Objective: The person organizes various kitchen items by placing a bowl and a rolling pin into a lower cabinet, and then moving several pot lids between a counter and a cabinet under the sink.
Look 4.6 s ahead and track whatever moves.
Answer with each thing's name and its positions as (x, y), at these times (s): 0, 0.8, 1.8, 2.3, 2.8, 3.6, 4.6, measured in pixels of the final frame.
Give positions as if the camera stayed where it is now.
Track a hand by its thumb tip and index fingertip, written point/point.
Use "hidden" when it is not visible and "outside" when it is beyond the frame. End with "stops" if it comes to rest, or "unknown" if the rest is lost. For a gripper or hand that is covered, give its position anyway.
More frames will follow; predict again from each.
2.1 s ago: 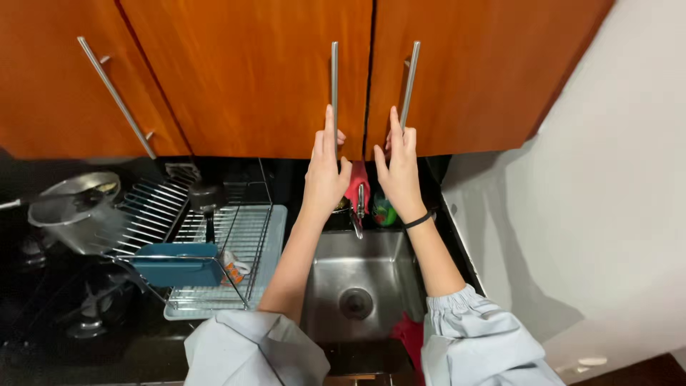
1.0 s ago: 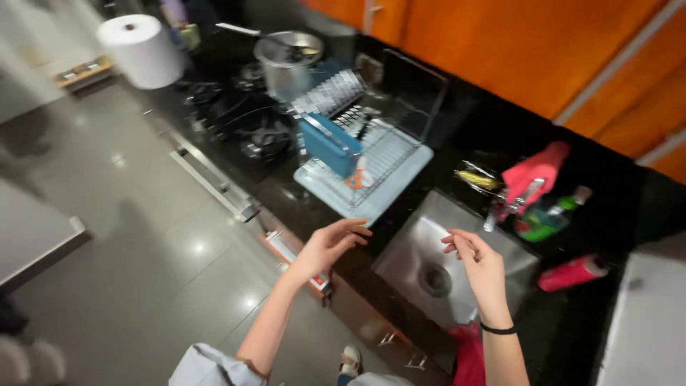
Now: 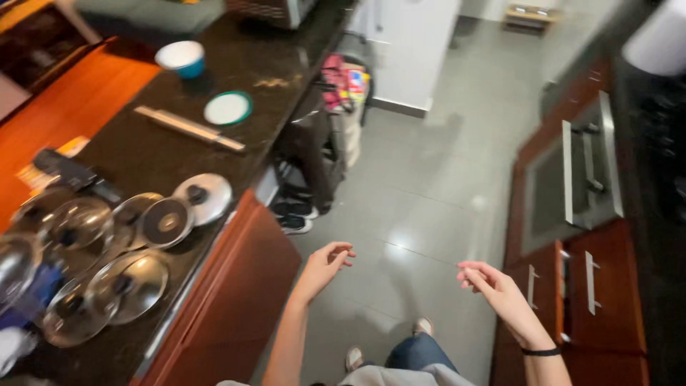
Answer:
blue and white nested bowls: (181, 59) (181, 59) (181, 59) (181, 59) (181, 59) (191, 46) (170, 48)
white plastic lid with green rim: (228, 108) (228, 108) (228, 108) (228, 108) (240, 105) (174, 156) (164, 143)
left hand: (345, 253)/(352, 251) (248, 181)/(257, 178) (209, 121)/(215, 117) (189, 108)/(191, 104) (234, 103)/(213, 105) (174, 159)/(165, 172) (163, 56)/(158, 77)
right hand: (468, 270)/(455, 268) (343, 138)/(337, 144) (265, 94)/(262, 94) (230, 73)/(225, 58) (243, 102)/(234, 88) (204, 67)/(202, 63) (197, 55)/(191, 59)

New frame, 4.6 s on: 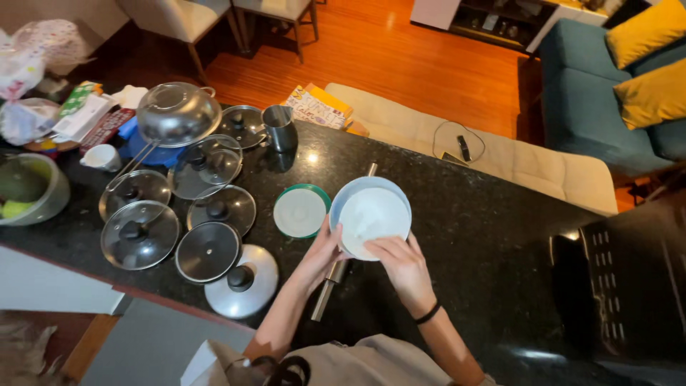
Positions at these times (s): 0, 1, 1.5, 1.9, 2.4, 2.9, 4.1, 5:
blue and white nested bowls: (370, 218) (326, 284) (301, 314) (234, 368) outside outside outside outside
red-brown wooden cabinet door: (192, 311) (192, 311) (192, 311) (192, 311) (192, 311) (192, 311) (200, 327) outside
left hand: (341, 219)/(338, 204) (319, 317)/(286, 263) (287, 346)/(255, 297) outside/(184, 351) outside outside outside outside
right hand: (374, 254)/(366, 247) (355, 267)/(354, 262) (323, 302)/(327, 299) (240, 354)/(246, 345) outside outside (120, 312)/(129, 292) outside

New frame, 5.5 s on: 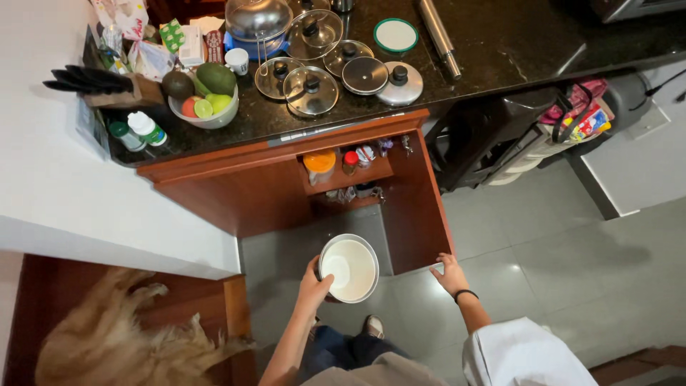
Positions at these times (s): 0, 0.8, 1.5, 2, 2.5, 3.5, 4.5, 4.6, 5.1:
blue and white nested bowls: (348, 268) (359, 223) (351, 182) (344, 196) (363, 238) (354, 209) (332, 181) stops
red-brown wooden cabinet door: (416, 209) (399, 189) stops
red-brown wooden cabinet door: (241, 200) (241, 200) (241, 190) (243, 213) (222, 228) stops
left hand: (338, 278)/(323, 256) (337, 221)/(337, 220) (301, 175)/(297, 154) (309, 228)/(300, 206) (292, 281)/(270, 261) (349, 250)/(338, 228) (321, 206)/(309, 194) (319, 198)/(309, 188) (313, 181)/(305, 177)
right hand: (429, 270)/(436, 260) (363, 257)/(362, 247) (362, 211)/(361, 210) (359, 219)/(358, 221) (373, 254)/(377, 254) (360, 235)/(362, 231) (335, 198)/(333, 194) stops

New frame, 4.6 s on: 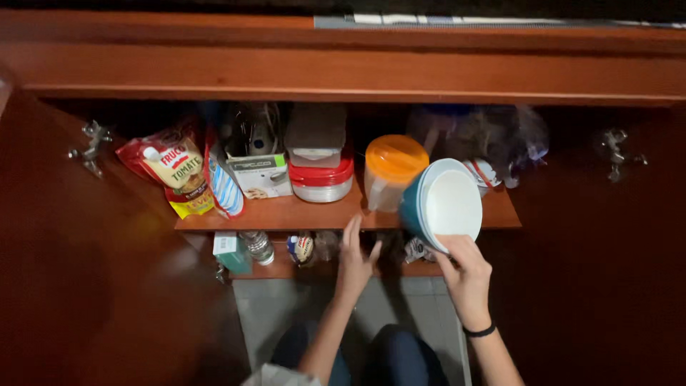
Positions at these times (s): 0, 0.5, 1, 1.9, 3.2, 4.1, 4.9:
blue and white nested bowls: (442, 206) (455, 198) (389, 142) (376, 128) (376, 128) hidden hidden
plastic pitcher with orange lid: (393, 172) (381, 192) (362, 241) (372, 191) (398, 167) stops
red-brown wooden cabinet door: (102, 263) (102, 263) (102, 263) (102, 263) (102, 263) (102, 263) (142, 280)
left hand: (378, 242)/(361, 217) (373, 204)/(358, 194) (327, 256)/(320, 268) (356, 216)/(342, 199) (347, 282)/(336, 262) outside outside
right hand: (432, 249)/(432, 242) (440, 237)/(443, 232) (377, 170)/(380, 166) (397, 176)/(388, 167) (336, 245)/(332, 239) (509, 314)/(456, 315) outside

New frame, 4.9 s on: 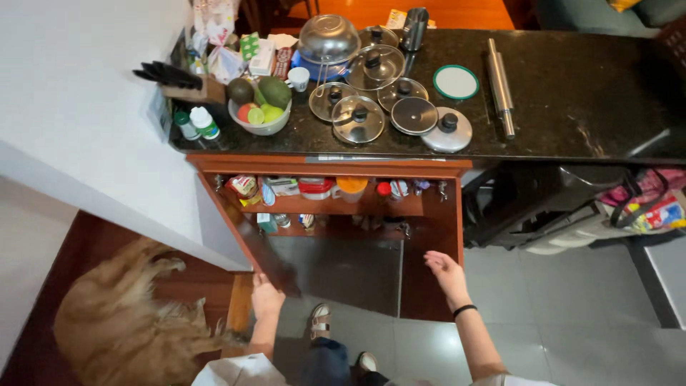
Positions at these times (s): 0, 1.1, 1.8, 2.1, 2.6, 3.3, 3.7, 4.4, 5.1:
steel mesh strainer with handle: (329, 40) (329, 40) (329, 40) (329, 40) (329, 40) (329, 40) (327, 43) (324, 39) (391, 19)
red-brown wooden cabinet door: (433, 252) (390, 219) (377, 172) (379, 163) (398, 117) stops
red-brown wooden cabinet door: (249, 238) (260, 188) (260, 167) (262, 159) (266, 131) stops
left hand: (279, 290)/(261, 274) (311, 214)/(311, 193) (317, 198)/(316, 177) (317, 191)/(316, 174) (363, 142)/(372, 137) (342, 64)/(338, 55) (328, 77)/(320, 65) (322, 69)/(320, 66) (363, 58)/(365, 77)
right hand: (429, 261)/(427, 253) (365, 249)/(375, 257) (338, 176)/(347, 195) (344, 174)/(350, 191) (419, 161)/(414, 163) (428, 68)/(421, 76) (421, 69)/(414, 76) (431, 71)/(424, 77) (399, 24)/outside

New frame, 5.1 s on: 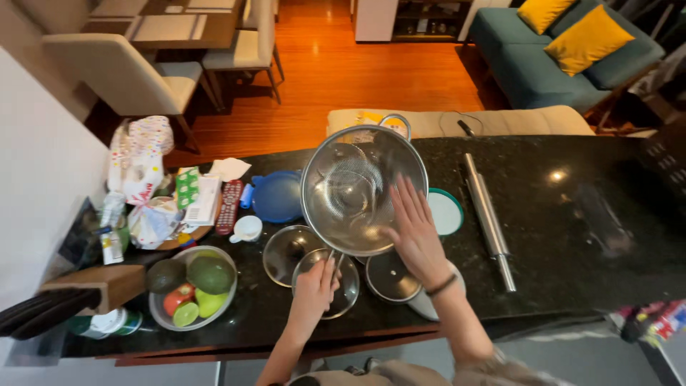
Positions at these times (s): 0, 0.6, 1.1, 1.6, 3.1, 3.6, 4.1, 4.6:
steel rolling pin: (488, 218) (488, 218) (488, 218) (488, 218) (488, 218) (486, 215) (486, 233) (471, 255)
steel mesh strainer with handle: (363, 190) (368, 193) (374, 231) (355, 238) (333, 231) (345, 233) (355, 235) (360, 246)
metal moka pot: (386, 151) (386, 151) (386, 151) (386, 151) (394, 185) (400, 185) stops
left hand: (332, 262)/(337, 283) (335, 268)/(336, 274) (333, 276)/(327, 288) (315, 269)/(312, 278) (313, 266)/(312, 276) (322, 265)/(323, 266) (327, 266)/(325, 273) (326, 277)/(324, 282)
right hand: (376, 230)/(390, 186) (364, 258)/(361, 237) (426, 221)/(426, 218) (425, 216)/(411, 216) (406, 193)/(395, 188) (460, 212)/(475, 190) (482, 227)/(499, 219) (465, 261)/(457, 255)

